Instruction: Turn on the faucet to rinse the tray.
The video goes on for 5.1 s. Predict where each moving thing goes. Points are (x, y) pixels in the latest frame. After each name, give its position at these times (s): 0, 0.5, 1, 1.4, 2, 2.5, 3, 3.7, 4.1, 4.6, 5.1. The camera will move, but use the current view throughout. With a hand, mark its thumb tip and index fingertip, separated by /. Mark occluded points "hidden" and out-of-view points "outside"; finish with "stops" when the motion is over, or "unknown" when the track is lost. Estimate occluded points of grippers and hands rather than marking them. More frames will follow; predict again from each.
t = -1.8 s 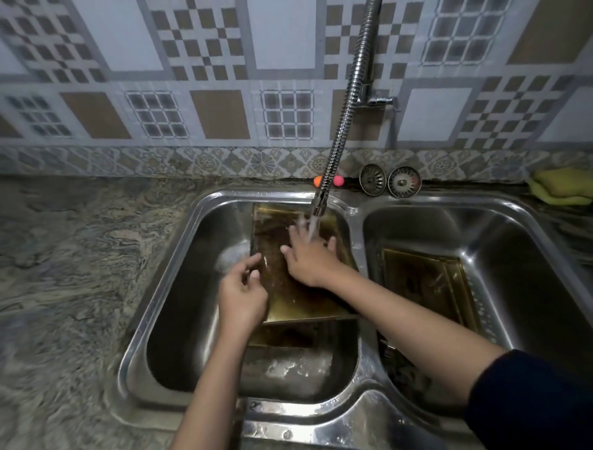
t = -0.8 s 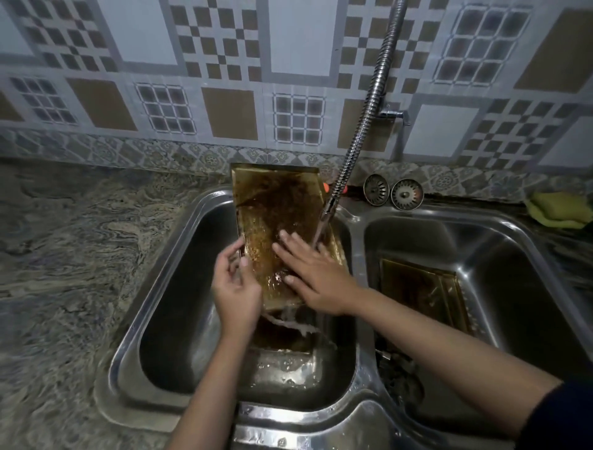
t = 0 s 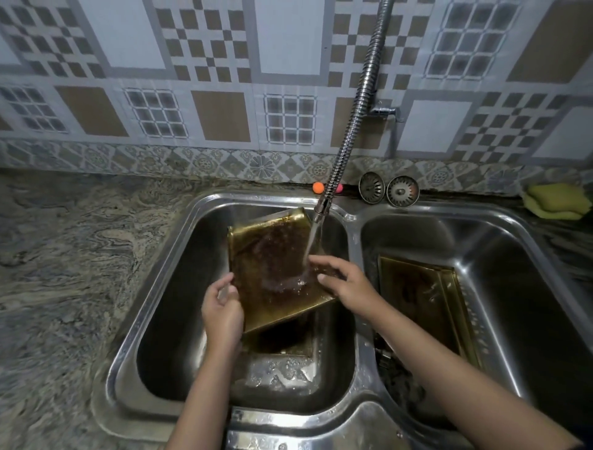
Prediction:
stained metal baking tray: (280, 269) (298, 272) (309, 268) (336, 274) (324, 244) (357, 290) (343, 287) (443, 282) (422, 295) (436, 312) (436, 312)
stained metal baking tray: (280, 338) (280, 338) (280, 338) (280, 338) (280, 338) (280, 338) (281, 318) (282, 304) (282, 305) (298, 296) (286, 283)
left hand: (231, 286)/(234, 273) (280, 244)/(300, 242) (269, 265)/(262, 236) (287, 282)/(278, 257) (283, 252)/(275, 225) (290, 281)/(286, 254) (266, 284)/(266, 262) (253, 331)/(254, 325) (245, 332)/(248, 324) (257, 303)/(267, 288) (241, 287)/(246, 267)
right hand: (317, 277)/(305, 256) (301, 290)/(292, 263) (308, 270)/(308, 237) (309, 298)/(307, 258) (312, 241)/(328, 219) (312, 246)/(319, 223) (350, 275)/(347, 247) (424, 296)/(417, 266) (388, 310)/(392, 280) (352, 300)/(352, 273) (282, 289)/(295, 268)

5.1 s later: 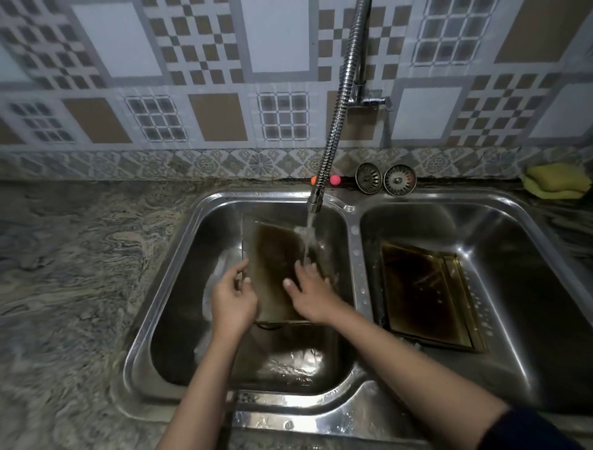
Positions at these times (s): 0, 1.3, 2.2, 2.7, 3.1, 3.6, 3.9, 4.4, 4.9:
stained metal baking tray: (285, 271) (310, 264) (292, 261) (291, 248) (328, 265) (297, 245) (290, 259) (309, 291) (312, 276)
left hand: (246, 278)/(249, 260) (262, 282)/(266, 268) (272, 248)/(284, 244) (262, 255)/(253, 227) (296, 285)/(284, 258) (284, 259)/(277, 228) (258, 266)/(249, 237) (261, 285)/(263, 258) (270, 279)/(269, 250)
right hand: (285, 279)/(297, 259) (290, 243)/(298, 212) (303, 270)/(288, 256) (292, 254)/(286, 235) (320, 271)/(321, 245) (315, 246)/(322, 214) (287, 280)/(282, 246) (309, 266)/(312, 240) (345, 269)/(350, 232)

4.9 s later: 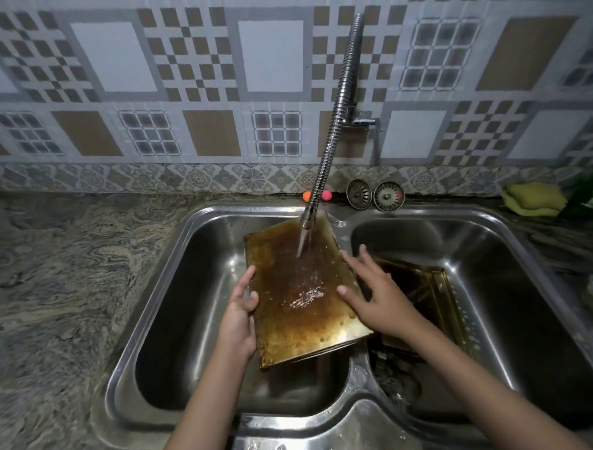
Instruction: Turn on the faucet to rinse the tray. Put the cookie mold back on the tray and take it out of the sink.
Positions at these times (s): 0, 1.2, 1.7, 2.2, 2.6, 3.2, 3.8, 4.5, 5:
stained metal baking tray: (302, 292) (405, 308) (418, 308) (423, 306) stops
left hand: (259, 295)/(259, 266) (359, 312)/(353, 284) (344, 283)/(345, 271) (315, 207)/(332, 188) (312, 208)/(327, 195) (322, 236)/(330, 221) (412, 340)/(407, 347) (391, 315)/(374, 329) (387, 312)/(374, 323)
right hand: (335, 285)/(339, 248) (385, 313)/(383, 281) (381, 284)/(383, 264) (377, 142)/(373, 126) (374, 118)/(370, 113) (403, 169)/(398, 143) (429, 396)/(416, 382) (424, 372)/(413, 361) (423, 364)/(408, 347)

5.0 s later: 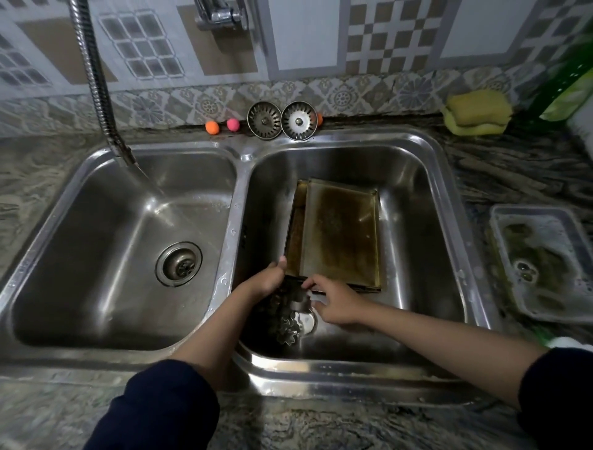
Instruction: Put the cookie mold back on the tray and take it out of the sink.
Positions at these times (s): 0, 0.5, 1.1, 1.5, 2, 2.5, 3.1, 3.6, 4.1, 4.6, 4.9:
stained metal baking tray: (340, 234) (340, 234) (340, 234) (340, 234) (339, 246) (334, 251) (334, 221) (344, 186) (383, 82) (384, 60) (383, 45)
stack of stained baking trays: (296, 230) (296, 230) (296, 230) (296, 230) (295, 217) (295, 220) (285, 194) (286, 161) (295, 59) (288, 56) (282, 41)
bunch of metal cookie cutters: (293, 315) (300, 321) (300, 316) (334, 246) (333, 249) (333, 254) (334, 231) (345, 199) (382, 125) (392, 125) (394, 115)
left hand: (284, 252)/(282, 262) (289, 288)/(283, 298) (291, 333)/(293, 294) (327, 264)/(327, 228) (324, 259)/(296, 228) (325, 254)/(306, 230) (328, 248)/(302, 206) (348, 231)/(313, 161) (358, 150)/(337, 89) (375, 149)/(345, 85) (377, 143)/(344, 75)
right hand: (311, 302)/(302, 286) (303, 330)/(298, 291) (305, 345)/(293, 283) (340, 271)/(328, 218) (349, 248)/(369, 228) (347, 245)/(354, 233) (348, 227)/(368, 203) (347, 220)/(376, 163) (382, 167)/(430, 83) (389, 173)/(439, 74) (389, 168)/(443, 60)

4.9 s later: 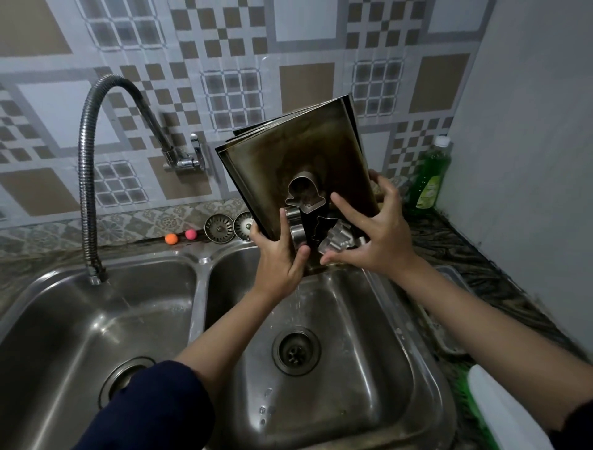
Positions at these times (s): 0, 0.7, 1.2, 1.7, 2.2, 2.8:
stained metal baking tray: (301, 181) (288, 163) (291, 162) (284, 279) (102, 403) outside
stack of stained baking trays: (237, 186) (210, 166) (191, 166) (142, 342) outside hidden
bunch of metal cookie cutters: (317, 221) (311, 212) (312, 210) (290, 297) (118, 407) outside
left hand: (309, 240)/(280, 202) (302, 231)/(270, 191) (299, 229)/(268, 182) (268, 304)/(252, 255) (86, 406)/(88, 360) outside
right hand: (320, 255)/(336, 191) (315, 245)/(330, 178) (313, 245)/(331, 174) (285, 331)/(309, 261) outside/(144, 359) outside

